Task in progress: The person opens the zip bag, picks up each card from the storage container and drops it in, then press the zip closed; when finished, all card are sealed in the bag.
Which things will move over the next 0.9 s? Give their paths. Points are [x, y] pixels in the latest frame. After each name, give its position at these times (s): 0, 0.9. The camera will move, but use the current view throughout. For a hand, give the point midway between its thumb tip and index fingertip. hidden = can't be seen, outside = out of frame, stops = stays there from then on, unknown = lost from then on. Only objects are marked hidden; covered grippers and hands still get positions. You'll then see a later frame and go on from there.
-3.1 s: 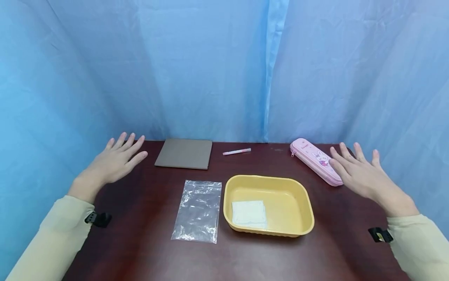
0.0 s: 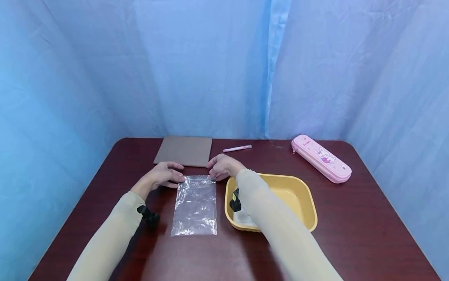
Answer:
clear plastic zip bag: [195, 205] [183, 202]
left hand: [188, 173] [179, 165]
right hand: [212, 172] [203, 174]

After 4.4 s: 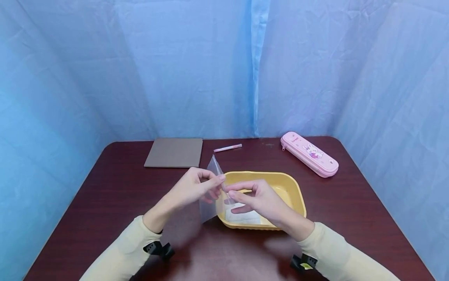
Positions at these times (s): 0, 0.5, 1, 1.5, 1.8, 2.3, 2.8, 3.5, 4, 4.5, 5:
clear plastic zip bag: [213, 195] [213, 190] [213, 187] [205, 191] [203, 195] [207, 196] [210, 191] [212, 192] [214, 191] [210, 188] [215, 192]
left hand: [227, 184] [226, 184] [229, 190] [226, 190] [218, 190] [224, 193] [208, 187] [233, 184] [238, 184] [234, 180] [233, 184]
right hand: [229, 191] [228, 193] [231, 189] [234, 189] [239, 185] [235, 186] [247, 180] [242, 182] stops

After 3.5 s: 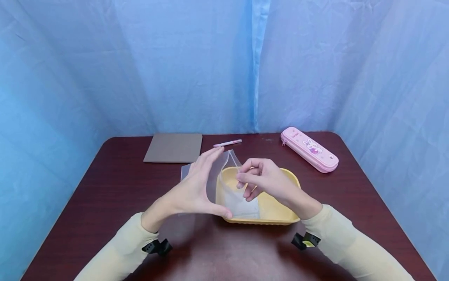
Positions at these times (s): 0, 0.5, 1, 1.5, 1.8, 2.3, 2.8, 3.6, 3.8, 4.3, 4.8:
clear plastic zip bag: [211, 187] [213, 187] [209, 183] [214, 187] [212, 187] [209, 182] [201, 183] [202, 183] [201, 182] [204, 184] [206, 192]
right hand: [241, 178] [237, 180] [238, 179] [239, 179] [236, 180] [238, 176] [232, 186] [230, 185] [231, 185] [232, 179] [235, 181]

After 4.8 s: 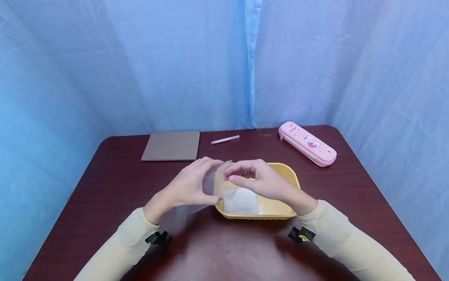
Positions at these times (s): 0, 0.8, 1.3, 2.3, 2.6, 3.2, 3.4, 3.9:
clear plastic zip bag: [203, 190] [187, 193] [179, 198] [180, 202] [179, 201] [181, 200] [181, 199] hidden
left hand: [226, 180] [209, 182] [204, 183] stops
right hand: [231, 178] [240, 169] [243, 182] [247, 191] [244, 189] [247, 186] [248, 185] unknown

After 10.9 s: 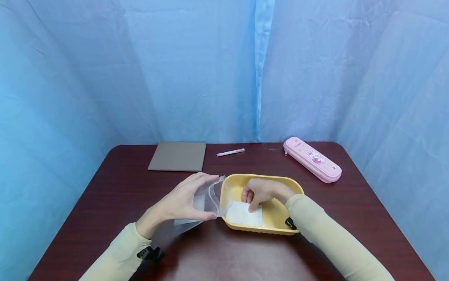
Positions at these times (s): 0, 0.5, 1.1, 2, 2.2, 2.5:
white card: [244, 213] [244, 214] [246, 210] [247, 201] [247, 199] [250, 193]
right hand: [251, 206] [251, 206] [252, 200] [257, 193] [258, 191] [261, 186]

